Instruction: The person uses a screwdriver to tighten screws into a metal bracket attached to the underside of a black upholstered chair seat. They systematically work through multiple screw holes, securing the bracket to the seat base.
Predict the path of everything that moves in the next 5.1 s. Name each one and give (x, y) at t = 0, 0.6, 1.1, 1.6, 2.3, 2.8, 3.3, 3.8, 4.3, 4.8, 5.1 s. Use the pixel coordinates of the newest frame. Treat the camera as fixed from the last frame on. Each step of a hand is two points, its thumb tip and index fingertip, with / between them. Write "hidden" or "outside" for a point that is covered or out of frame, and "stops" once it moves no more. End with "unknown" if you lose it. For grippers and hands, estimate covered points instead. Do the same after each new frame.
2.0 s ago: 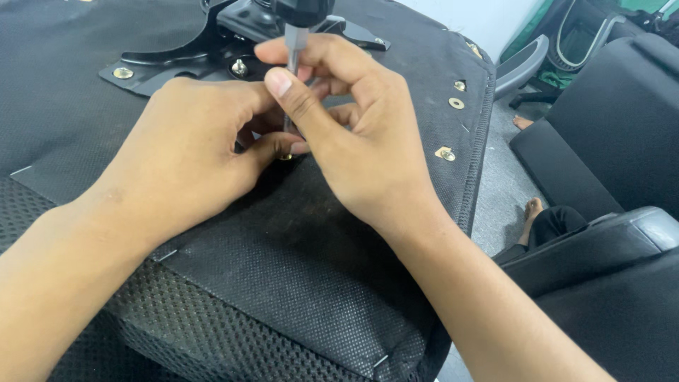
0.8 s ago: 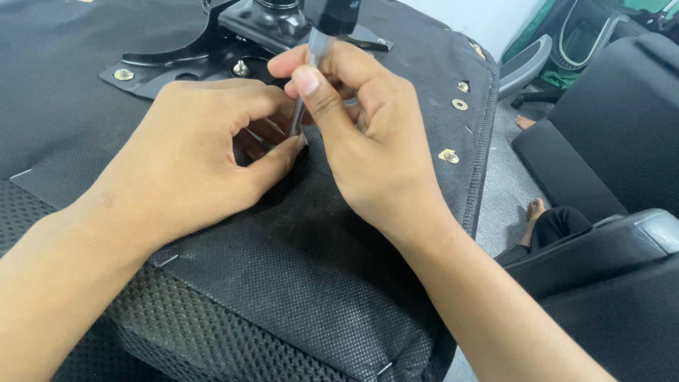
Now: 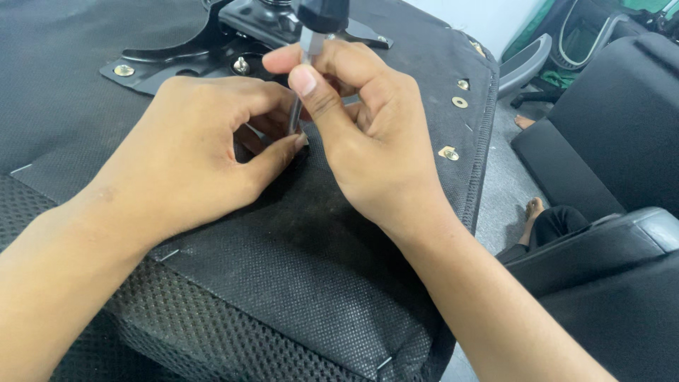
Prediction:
black-handled screwdriver: (313, 38) (267, 41) (279, 49) (321, 32) (313, 33) (321, 37) (328, 47) (319, 47) (309, 40) (322, 45) (315, 47)
left hand: (294, 147)/(289, 128) (289, 137)/(265, 128) (296, 147)/(282, 137) (297, 151)/(274, 138) (305, 154)/(292, 113) (288, 128)/(295, 116) (271, 128)/(299, 120) (297, 138)/(268, 123) (298, 131)/(291, 120) (270, 121)/(289, 127) (282, 133)/(285, 137)
right hand: (298, 75)/(279, 70) (273, 92)/(268, 80) (290, 89)/(273, 81) (307, 77)/(294, 74) (294, 84)/(306, 86) (291, 77)/(288, 57) (293, 89)/(311, 93) (282, 91)/(310, 90) (291, 83)/(281, 68) (289, 83)/(316, 92) (281, 87)/(308, 95)

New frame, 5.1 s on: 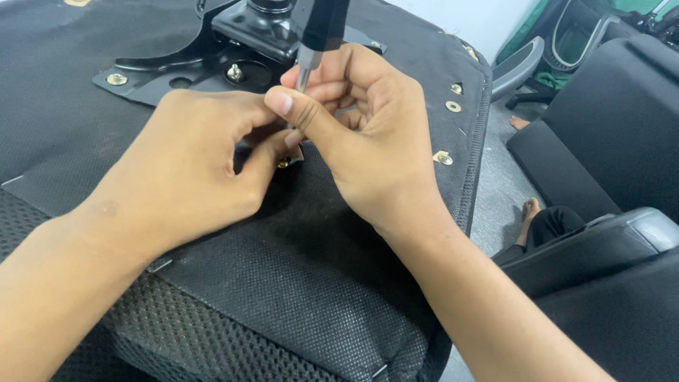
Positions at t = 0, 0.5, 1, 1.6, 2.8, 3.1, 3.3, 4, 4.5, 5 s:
black-handled screwdriver: (311, 53) (319, 54) (317, 49) (307, 56) (316, 44) (313, 48) (303, 46) (343, 47) (329, 41) (393, 16)
left hand: (279, 138)/(281, 142) (298, 136)/(293, 130) (265, 129)/(299, 128) (293, 135)/(287, 131) (297, 143)/(273, 134) (293, 138)/(294, 117) (288, 135)/(291, 107) (299, 184)/(284, 151) (299, 146)/(310, 133) (314, 164)/(310, 114)
right hand: (277, 93)/(304, 101) (300, 83)/(294, 36) (297, 84)/(301, 75) (296, 76)/(294, 57) (303, 73)/(290, 75) (299, 72)/(286, 77) (298, 71)/(274, 80) (311, 88)/(319, 72) (315, 72)/(300, 43) (369, 54)/(359, 39)

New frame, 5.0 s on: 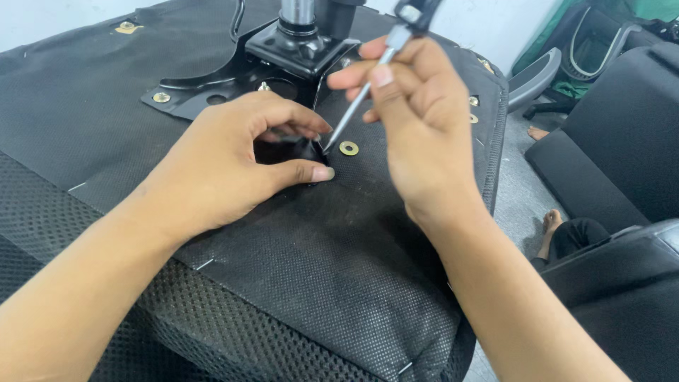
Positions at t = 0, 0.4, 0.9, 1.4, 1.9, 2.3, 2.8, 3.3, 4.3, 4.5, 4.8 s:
black-handled screwdriver: (401, 35) (430, 56) (429, 88) (437, 112) (442, 106) (464, 107) (391, 56) (305, 17) (302, 27) (302, 30) (315, 41)
black chair seat with metal bracket: (264, 151) (262, 144) (259, 143) (261, 133) (258, 134) (248, 156) (289, 146) stops
brass screw: (378, 151) (437, 136) stops
brass screw: (161, 97) (161, 97) (161, 97) (161, 97) (161, 97) (161, 97) (161, 97) (161, 97) (288, 165) stops
left hand: (331, 172)/(326, 126) (193, 113)/(157, 64) (187, 116)/(134, 78) (195, 117)/(139, 77) (268, 155)/(168, 77) (385, 247)/(286, 145) (353, 167)/(318, 102) (294, 129)/(298, 103) (288, 137)/(292, 120) (289, 138)/(295, 119) (295, 140)/(284, 131)
right hand: (380, 70)/(370, 57) (415, 82)/(402, 73) (417, 114)/(400, 111) (419, 138)/(408, 134) (449, 137)/(433, 136) (462, 115)/(451, 129) (418, 20)/(393, 27) (308, 34)/(276, 34) (309, 45)/(271, 41) (307, 43)/(270, 37) (272, 66)/(271, 57)

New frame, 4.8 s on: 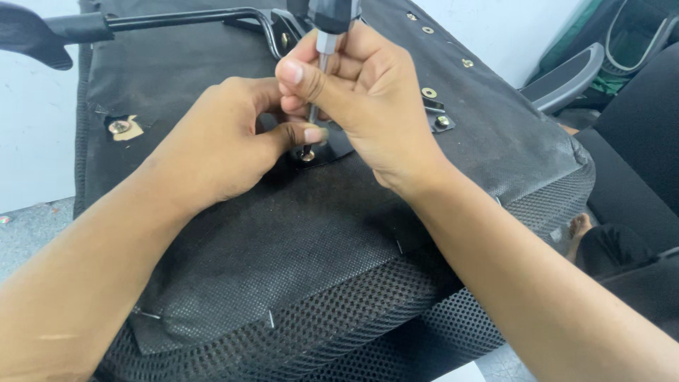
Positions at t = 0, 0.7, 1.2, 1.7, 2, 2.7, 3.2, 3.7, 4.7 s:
black-handled screwdriver: (329, 38) (293, 31) (307, 34) (308, 35) (309, 36) (299, 40) (315, 87) (325, 72) (281, 70)
left hand: (311, 134)/(301, 126) (308, 135)/(290, 123) (318, 138)/(303, 119) (310, 140)/(304, 123) (315, 144)/(300, 127) (307, 143)/(300, 134) (317, 146)/(309, 142) (318, 135)/(312, 135) (315, 139)/(295, 150)
right hand: (288, 60)/(288, 53) (286, 75)/(283, 61) outside/(300, 28) outside/(305, 35) outside/(312, 55) (303, 33)/(304, 43) outside/(348, 42) outside/(364, 33) outside/(289, 40)

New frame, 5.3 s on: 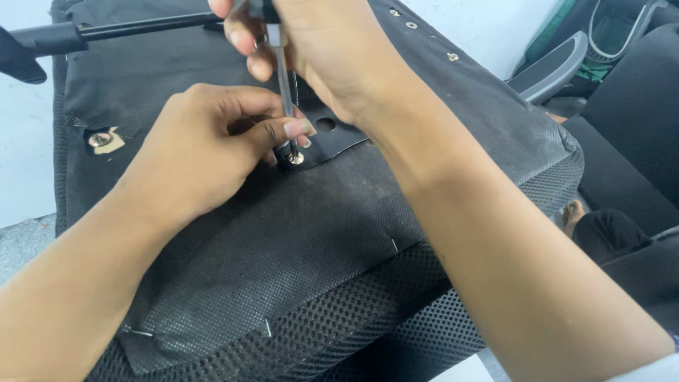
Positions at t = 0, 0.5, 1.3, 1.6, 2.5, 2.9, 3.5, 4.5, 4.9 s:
black-handled screwdriver: (276, 29) (291, 101) (281, 29) (286, 31) (285, 33) (284, 32) (292, 32) (267, 37) (286, 37)
left hand: (295, 124)/(294, 138) (288, 126)/(290, 113) (302, 137)/(282, 142) (303, 138)/(276, 145) (297, 137)/(281, 150) (292, 135)/(282, 145) (308, 141)/(273, 148) (304, 133)/(293, 145) (309, 140)/(282, 138)
right hand: outside/(254, 22) outside/(285, 47) outside/(273, 47) outside/(272, 30) (263, 58)/(248, 42) (269, 60)/(274, 58) (261, 10)/outside (251, 47)/(236, 37) (281, 84)/(272, 77)

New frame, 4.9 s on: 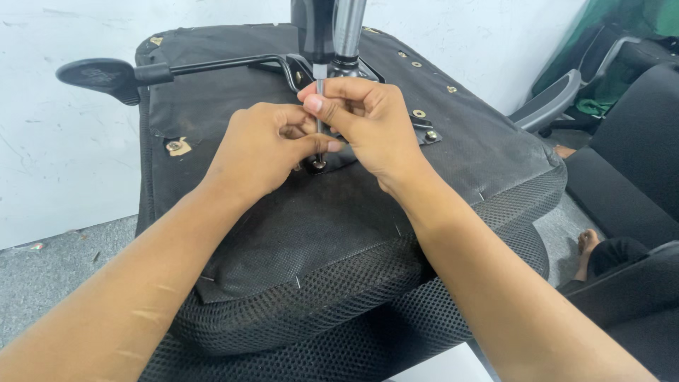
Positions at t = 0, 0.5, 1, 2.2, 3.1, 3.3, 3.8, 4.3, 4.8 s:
black-handled screwdriver: (319, 67) (321, 67) (319, 70) (327, 69) (316, 75) (313, 73) (330, 72) (328, 62) (333, 64)
left hand: (333, 146)/(310, 144) (327, 145)/(328, 138) (330, 147)/(317, 131) (330, 148)/(316, 148) (331, 146)/(313, 141) (328, 144)/(330, 136) (329, 144)/(320, 143) (327, 140)/(334, 133) (329, 143)/(316, 146)
right hand: (314, 101)/(306, 96) (322, 95)/(315, 83) (312, 102)/(311, 84) (321, 100)/(319, 93) (313, 105)/(317, 97) (314, 100)/(310, 96) (320, 100)/(316, 98) (327, 88)/(313, 86) (321, 97)/(318, 85)

